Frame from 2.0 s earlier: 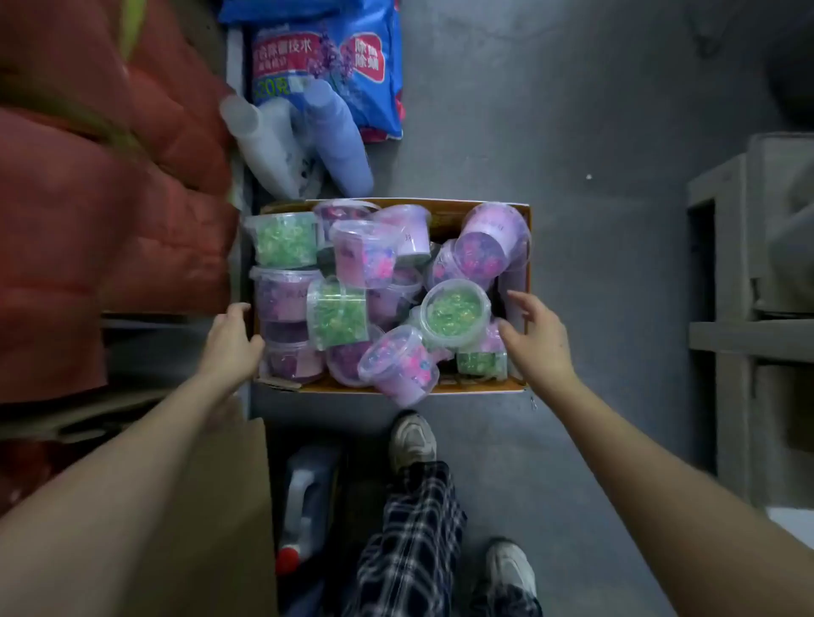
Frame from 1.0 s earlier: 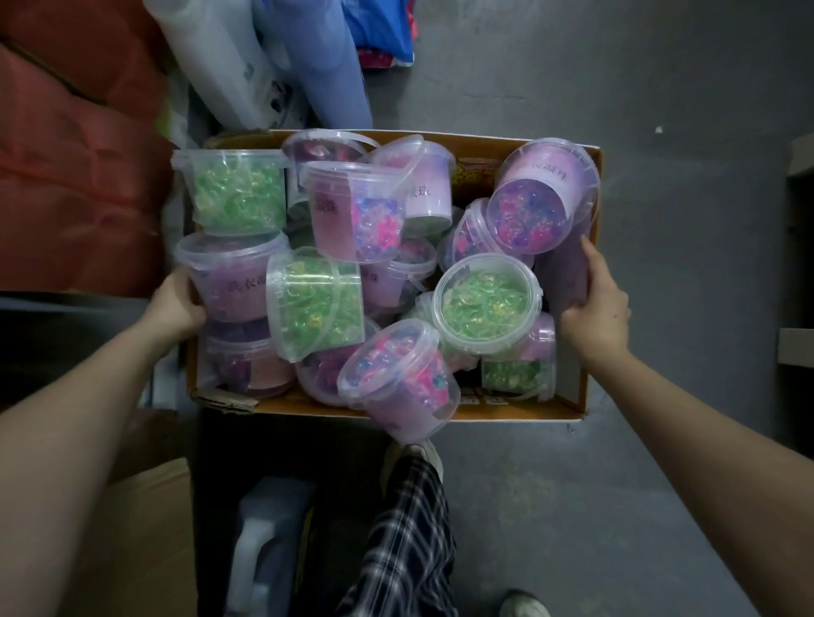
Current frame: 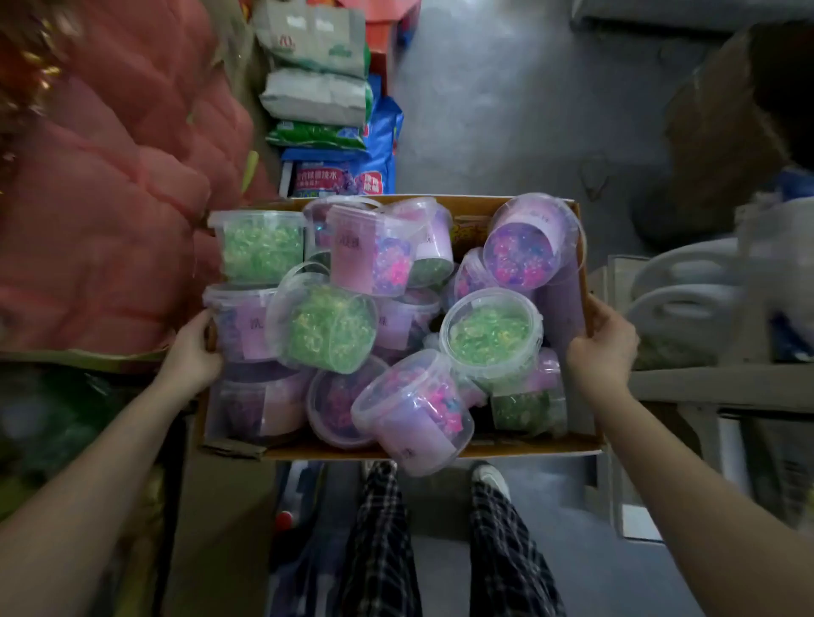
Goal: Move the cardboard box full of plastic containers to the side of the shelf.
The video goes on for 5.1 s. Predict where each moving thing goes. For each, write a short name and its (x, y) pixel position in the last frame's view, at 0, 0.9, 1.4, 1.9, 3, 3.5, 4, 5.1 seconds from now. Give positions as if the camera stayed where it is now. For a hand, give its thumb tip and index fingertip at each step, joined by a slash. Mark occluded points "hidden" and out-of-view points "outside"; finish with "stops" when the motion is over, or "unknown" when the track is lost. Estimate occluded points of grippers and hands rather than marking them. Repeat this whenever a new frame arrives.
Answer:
open cardboard box: (401, 326) outside outside outside outside outside outside outside
left hand: (237, 345)/(235, 310) outside unknown
right hand: (570, 325)/(573, 295) (688, 578)/(640, 546) outside outside outside outside outside outside

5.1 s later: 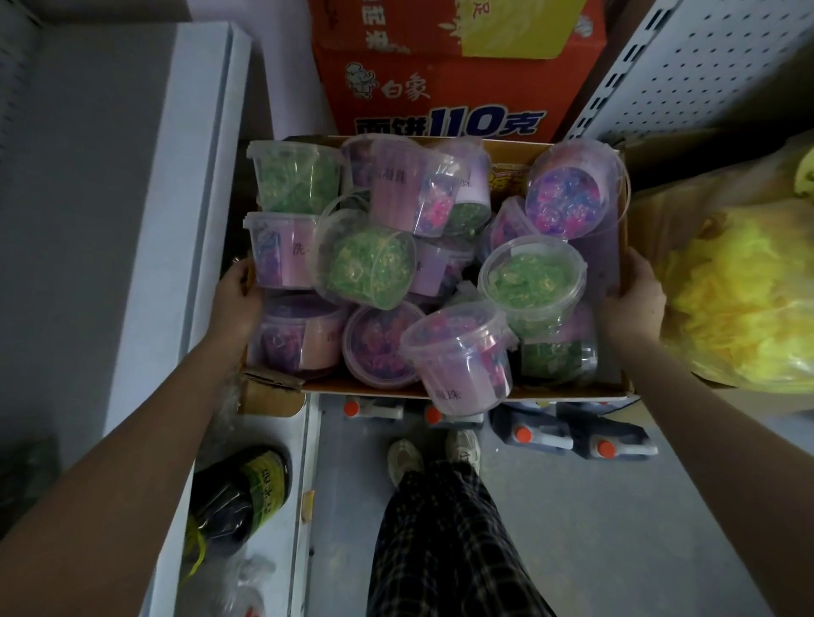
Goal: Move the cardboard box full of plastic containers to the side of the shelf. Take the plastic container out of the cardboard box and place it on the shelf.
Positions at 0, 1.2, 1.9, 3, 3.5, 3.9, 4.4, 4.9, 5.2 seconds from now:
open cardboard box: (436, 267) (438, 275) (444, 291) stops
clear tub of green pods: (365, 261) (365, 261) (365, 261) (363, 257) (337, 280) (299, 293) outside hidden hidden
pink-labelled tub of pink and purple pods: (459, 357) (459, 357) (458, 353) (561, 242) (538, 245) (513, 243) (369, 167) hidden hidden
left hand: (275, 277)/(271, 257) (279, 326)/(269, 287) (279, 396)/(278, 353) (364, 222)/(319, 279) (347, 243)/(296, 296) (314, 276)/(231, 310) (93, 487)/outside unknown
right hand: (604, 287)/(631, 250) (556, 332)/(582, 280) (421, 397)/(512, 314) (522, 279)/(634, 204) (503, 284)/(615, 203) (470, 288)/(596, 194) (321, 307)/(463, 54) unknown

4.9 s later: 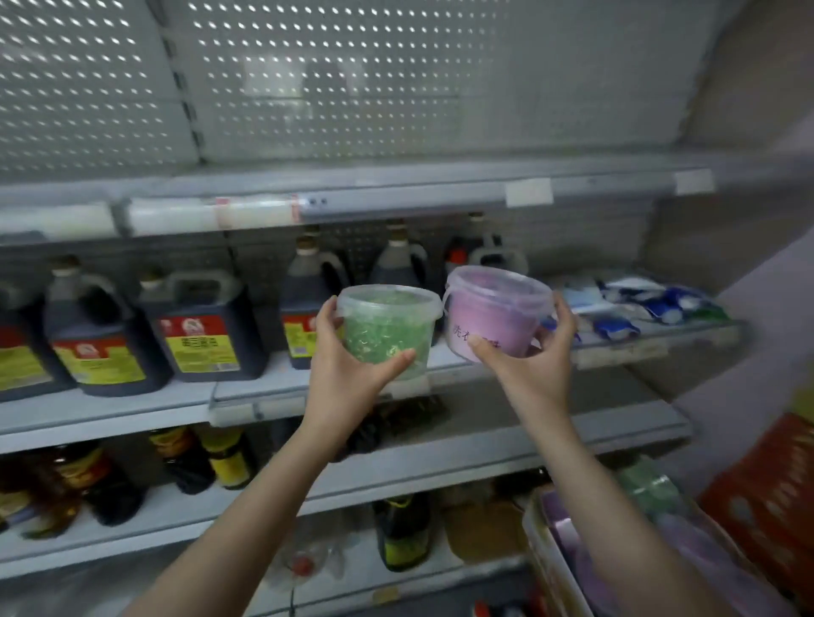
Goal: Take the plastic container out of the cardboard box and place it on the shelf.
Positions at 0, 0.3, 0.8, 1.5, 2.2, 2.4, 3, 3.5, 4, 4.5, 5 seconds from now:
clear tub of green pods: (388, 328) (180, 266) outside (36, 162) (17, 157) stops
pink-labelled tub of pink and purple pods: (496, 314) (339, 227) (80, 136) (109, 147) (92, 147) stops
pink-labelled tub of pink and blue pods: (693, 524) (693, 524) (693, 524) (693, 524) (693, 524) (693, 524) (693, 524) (693, 524) (677, 526) (675, 530) (703, 540)
left hand: (412, 353)/(342, 292) (186, 283)/(75, 217) outside outside (27, 213)/(22, 175) (139, 261)/(148, 234) (449, 409)/(459, 393) (564, 475)/(570, 466) (603, 499)/(596, 447) (611, 514)/(609, 465) (615, 497)/(605, 444)
right hand: (471, 344)/(545, 291) (297, 261)/(384, 192) (7, 158)/(104, 93) (43, 152)/(127, 103) (150, 183)/(168, 144) (267, 245)/(279, 208) (604, 471)/(606, 439) (706, 573)/(713, 553) (656, 541)/(722, 545) (648, 529)/(707, 544) (666, 532)/(734, 556)

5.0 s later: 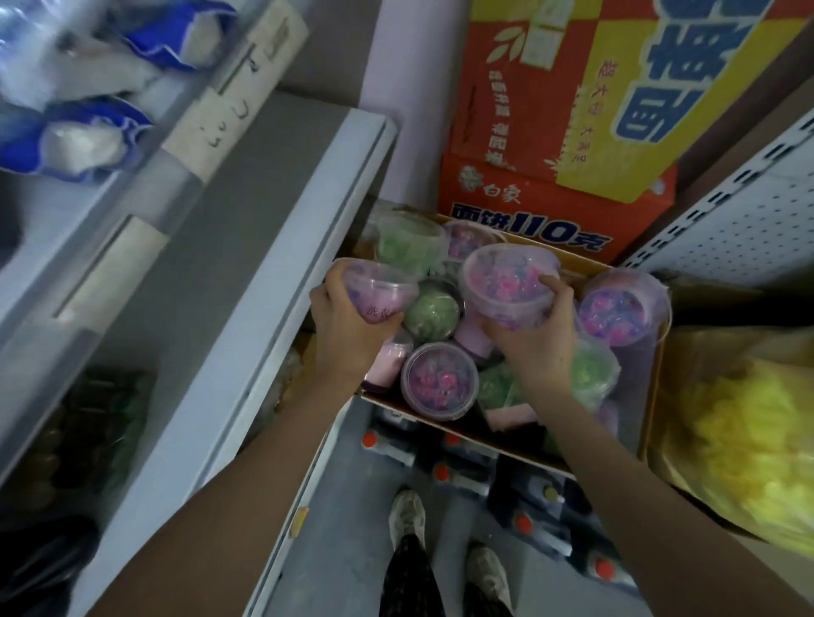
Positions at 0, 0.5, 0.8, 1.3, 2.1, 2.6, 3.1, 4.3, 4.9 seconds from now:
pink-labelled tub of pink and purple pods: (378, 291) (194, 346) hidden hidden hidden hidden hidden hidden hidden
pink-labelled tub of pink and blue pods: (510, 286) (540, 254) hidden hidden hidden hidden hidden hidden hidden
left hand: (410, 320)/(355, 263) (300, 420)/outside unknown
right hand: (478, 311)/(538, 274) (504, 352)/(606, 207) unknown

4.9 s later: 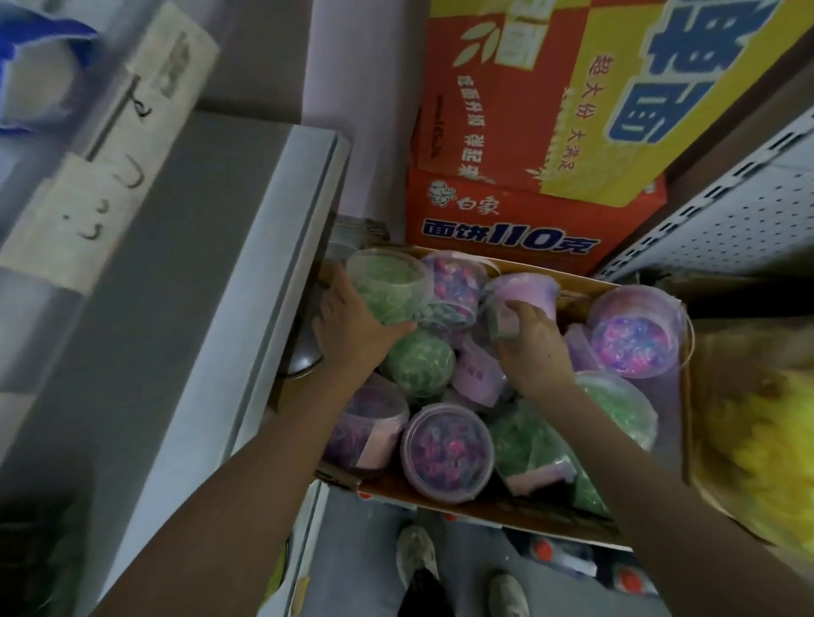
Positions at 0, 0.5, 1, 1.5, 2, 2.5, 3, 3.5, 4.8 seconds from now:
pink-labelled tub of green pods: (521, 305) (519, 304) (530, 279) hidden hidden hidden hidden hidden hidden
left hand: (419, 325)/(334, 262) (425, 313)/(358, 254) (426, 315)/(328, 244) unknown
right hand: (501, 332)/(505, 307) (491, 321)/(558, 277) (502, 299)/(579, 247) unknown

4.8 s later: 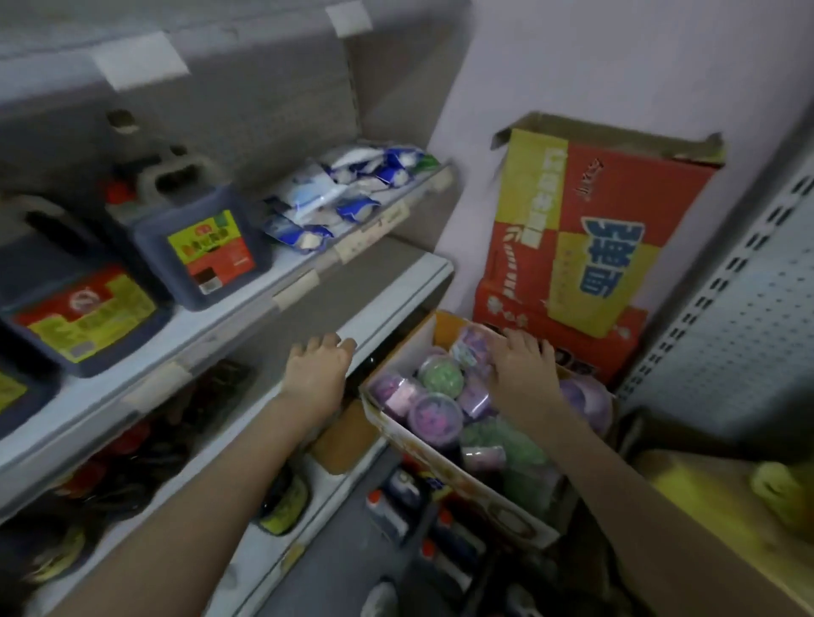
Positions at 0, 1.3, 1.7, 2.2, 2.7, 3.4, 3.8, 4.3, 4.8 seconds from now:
clear tub of pink and blue pods: (474, 349) (474, 349) (474, 349) (479, 350) (478, 354) (423, 274) (280, 213) outside outside
pink-labelled tub of pink and blue pods: (585, 403) (578, 400) (581, 405) (560, 367) (550, 370) (528, 289) (424, 208) outside outside
left hand: (329, 370)/(348, 340) (498, 369)/(504, 363) (483, 360)/(488, 354) (472, 344)/(467, 329) (491, 349)/(462, 333) (445, 275)/(417, 264) (306, 224)/(255, 202) outside outside
right hand: (489, 387)/(492, 349) (579, 388)/(610, 404) (572, 372)/(615, 408) (541, 356)/(588, 371) (528, 365)/(573, 374) (514, 289)/(546, 297) (408, 236)/(452, 196) outside outside

